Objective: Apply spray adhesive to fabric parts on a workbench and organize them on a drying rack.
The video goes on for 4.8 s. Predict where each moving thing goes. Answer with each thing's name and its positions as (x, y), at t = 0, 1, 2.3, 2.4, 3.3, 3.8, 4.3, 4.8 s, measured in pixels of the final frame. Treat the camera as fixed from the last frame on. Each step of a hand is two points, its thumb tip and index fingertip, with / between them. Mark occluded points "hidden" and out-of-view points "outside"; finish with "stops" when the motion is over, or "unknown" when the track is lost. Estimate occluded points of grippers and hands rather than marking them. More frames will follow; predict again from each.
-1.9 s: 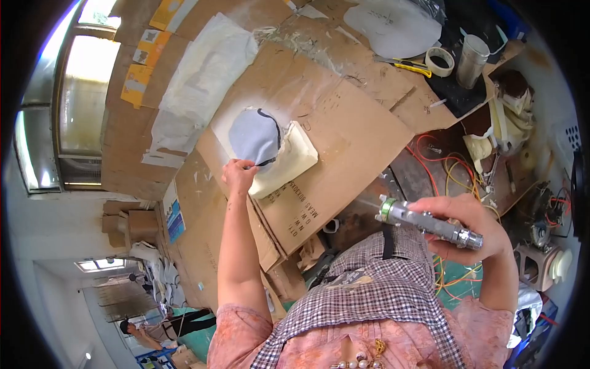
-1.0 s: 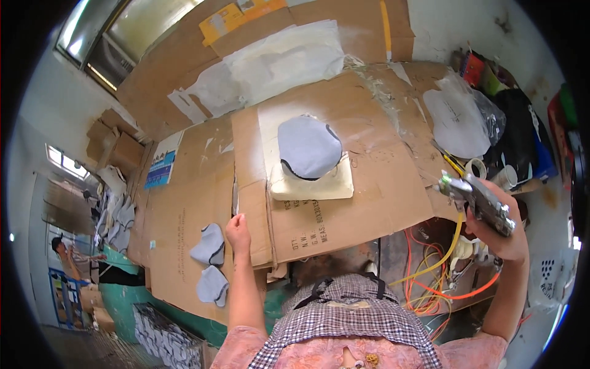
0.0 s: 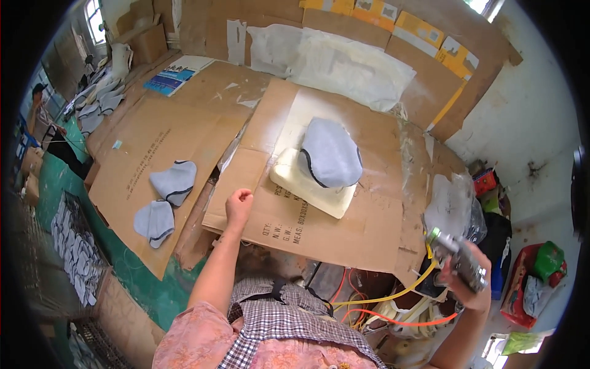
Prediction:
metal spray gun: (458, 257) (457, 279) (350, 290) (357, 295) (439, 232) (449, 277) (419, 312) (443, 287)
gray fabric piece with black trim: (332, 153) (330, 152) (203, 138) stops
left hand: (249, 195)/(248, 192) (319, 178)/(315, 182) (210, 159)/(215, 163) (197, 166)/(205, 171) (142, 206)/(146, 205) (168, 171)/(160, 170) (186, 170)/(178, 165) (182, 201)/(173, 197)
right hand: (449, 276)/(455, 243) (445, 297)/(453, 268) (341, 303)/(353, 273) (347, 305)/(357, 276) (430, 246)/(437, 220) (441, 288)/(452, 265) (412, 327)/(422, 302) (434, 300)/(440, 274)

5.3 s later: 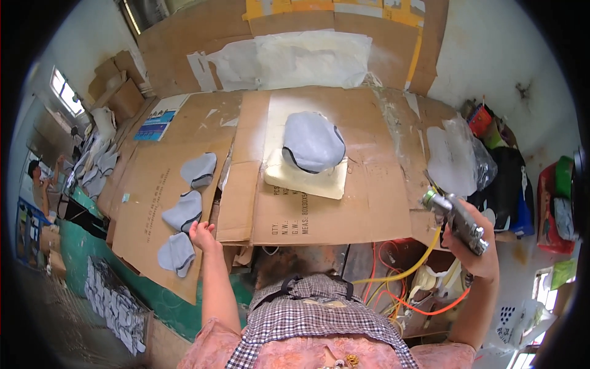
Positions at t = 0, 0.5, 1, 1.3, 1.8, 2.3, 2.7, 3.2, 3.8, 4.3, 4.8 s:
metal spray gun: (457, 220) (430, 291) (406, 315) (445, 292) (451, 246) (366, 227) (316, 231) (325, 272) (385, 187) (431, 188) (445, 239)
gray fabric piece with black trim: (313, 142) (313, 142) (313, 142) (313, 142) (311, 141) (207, 207) (132, 230) (137, 231) stops
left hand: (205, 224)/(197, 221) (213, 201)/(207, 197) (238, 180)/(235, 175) (292, 175)/(291, 172) (305, 164)/(304, 167) (170, 201)/(172, 202) (142, 236)/(147, 237) (176, 225)/(179, 229) (167, 248)/(169, 250) (177, 233)/(174, 234) (198, 190)/(196, 191)
right hand: (452, 238)/(451, 207) (419, 308)/(432, 278) (394, 332)/(409, 304) (431, 312)/(446, 275) (439, 269)/(446, 233) (360, 248)/(360, 221) (312, 253)/(316, 225) (320, 282)/(322, 255) (378, 208)/(378, 177) (427, 203)/(427, 175) (441, 256)/(445, 227)

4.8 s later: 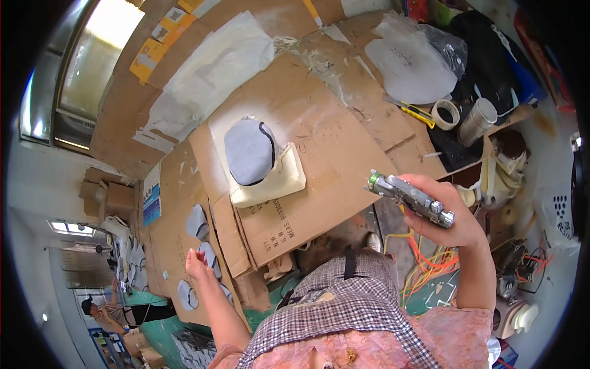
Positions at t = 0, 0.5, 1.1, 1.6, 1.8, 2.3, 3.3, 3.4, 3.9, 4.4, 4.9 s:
metal spray gun: (411, 197) (367, 252) (338, 157) (391, 215) (388, 192) (395, 181) (275, 223) (258, 230) (230, 261) (255, 285) (254, 214)
gray fabric piece with black trim: (250, 151) (250, 151) (250, 151) (250, 151) (250, 151) (247, 151) (174, 271) (166, 294) (201, 314) (207, 312) (207, 312)
left hand: (191, 249)/(191, 250) (207, 265)/(208, 264) (223, 260)/(224, 259) (231, 228)/(229, 226) (242, 207)/(240, 205) (258, 177)/(260, 181) (171, 278)/(175, 277) (168, 301)/(172, 301) (210, 305)/(216, 302) (217, 310)/(220, 308) (210, 314)/(215, 312)
right hand: (415, 221)/(401, 181) (377, 269)/(346, 234) (346, 188)/(318, 145) (397, 235)/(376, 202) (391, 223)/(372, 180) (396, 211)/(381, 165) (278, 237)/(261, 203) (262, 246)/(249, 213) (235, 277)/(226, 243) (260, 297)/(250, 269) (263, 233)/(243, 198)

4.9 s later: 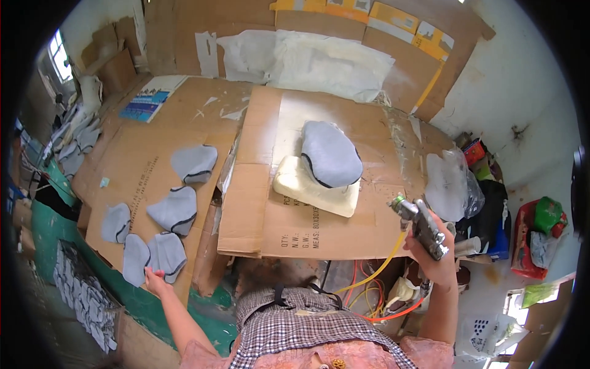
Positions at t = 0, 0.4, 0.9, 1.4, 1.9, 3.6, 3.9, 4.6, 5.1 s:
metal spray gun: (420, 226) (449, 225) (443, 277) (456, 252) (453, 251) (407, 204) (371, 193) (403, 202) (441, 211)
gray fabric piece with black trim: (331, 154) (331, 154) (331, 154) (331, 154) (331, 154) (245, 155) (143, 146) (143, 166) (143, 166)
left hand: (144, 267)/(149, 267) (158, 238)/(164, 238) (205, 187)/(214, 191) (208, 214)/(219, 217) (219, 214)/(225, 215) (205, 136)/(206, 138) (140, 155)/(144, 157) (177, 192)/(180, 192) (173, 226)/(175, 225)
right hand: (412, 241)/(418, 211) (443, 238)/(448, 214) (440, 290)/(445, 267) (448, 265)/(455, 236) (446, 267)/(449, 239) (404, 219)/(403, 201) (364, 209)/(368, 190) (390, 215)/(401, 190) (434, 223)/(438, 200)

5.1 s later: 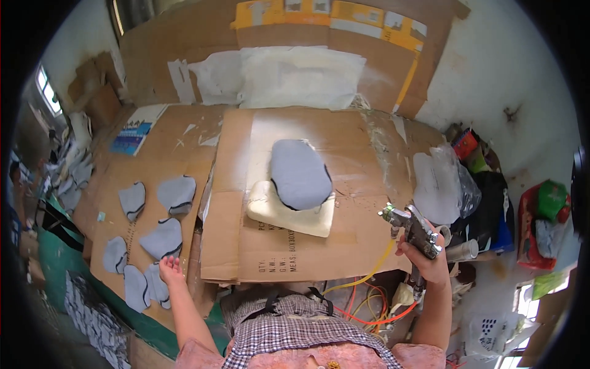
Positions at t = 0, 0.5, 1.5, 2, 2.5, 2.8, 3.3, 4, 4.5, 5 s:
metal spray gun: (413, 230) (432, 285) (321, 323) (356, 259) (422, 257) (429, 265) (447, 252) (431, 267) (418, 253) (422, 269)
gray fabric piece with black trim: (301, 174) (301, 174) (301, 174) (301, 174) (301, 174) (301, 174) (301, 174) (302, 174) (255, 201) (232, 248)
left hand: (163, 257)/(165, 256) (163, 237)/(169, 234) (151, 281)/(154, 278) (149, 291)/(150, 289) (183, 265)/(183, 262) (216, 244)/(215, 240) (279, 203)/(277, 203) (289, 199)/(288, 200) (215, 202)/(214, 203) (240, 267)/(242, 268)
right hand: (405, 245)/(409, 217) (430, 297)/(434, 272) (323, 335)/(315, 307) (353, 278)/(348, 244) (422, 269)/(416, 243) (430, 277)/(423, 255) (442, 269)/(442, 244) (428, 283)/(428, 255) (415, 268)/(412, 240) (419, 279)/(417, 259)

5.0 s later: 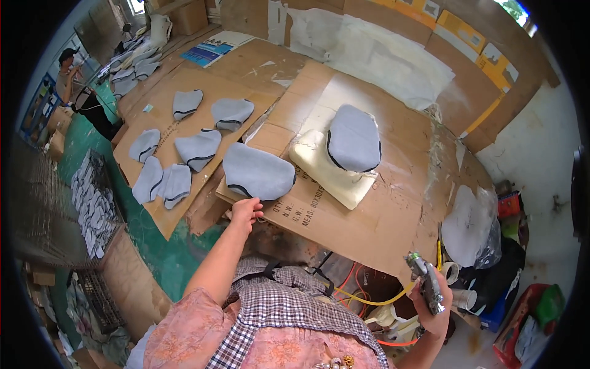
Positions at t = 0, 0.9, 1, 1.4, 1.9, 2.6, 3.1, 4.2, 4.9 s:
metal spray gun: (426, 281) (361, 221) (370, 227) (429, 230) (445, 286) (429, 299) (446, 277) (454, 296) (418, 268)
left hand: (257, 198)/(258, 201) (204, 227)/(204, 243) (201, 238)/(201, 247) (190, 240)/(190, 239) (187, 169)/(190, 172) (226, 165)/(229, 164) (258, 165)/(258, 159) (330, 154)/(325, 155) (332, 135)/(329, 138)
right hand: (418, 290)/(426, 268) (356, 236)/(363, 198) (366, 239)/(374, 202) (419, 243)/(431, 212) (435, 298)/(451, 273) (419, 312)/(436, 282) (435, 288)/(447, 259) (440, 309)/(457, 283) (407, 280)/(419, 255)

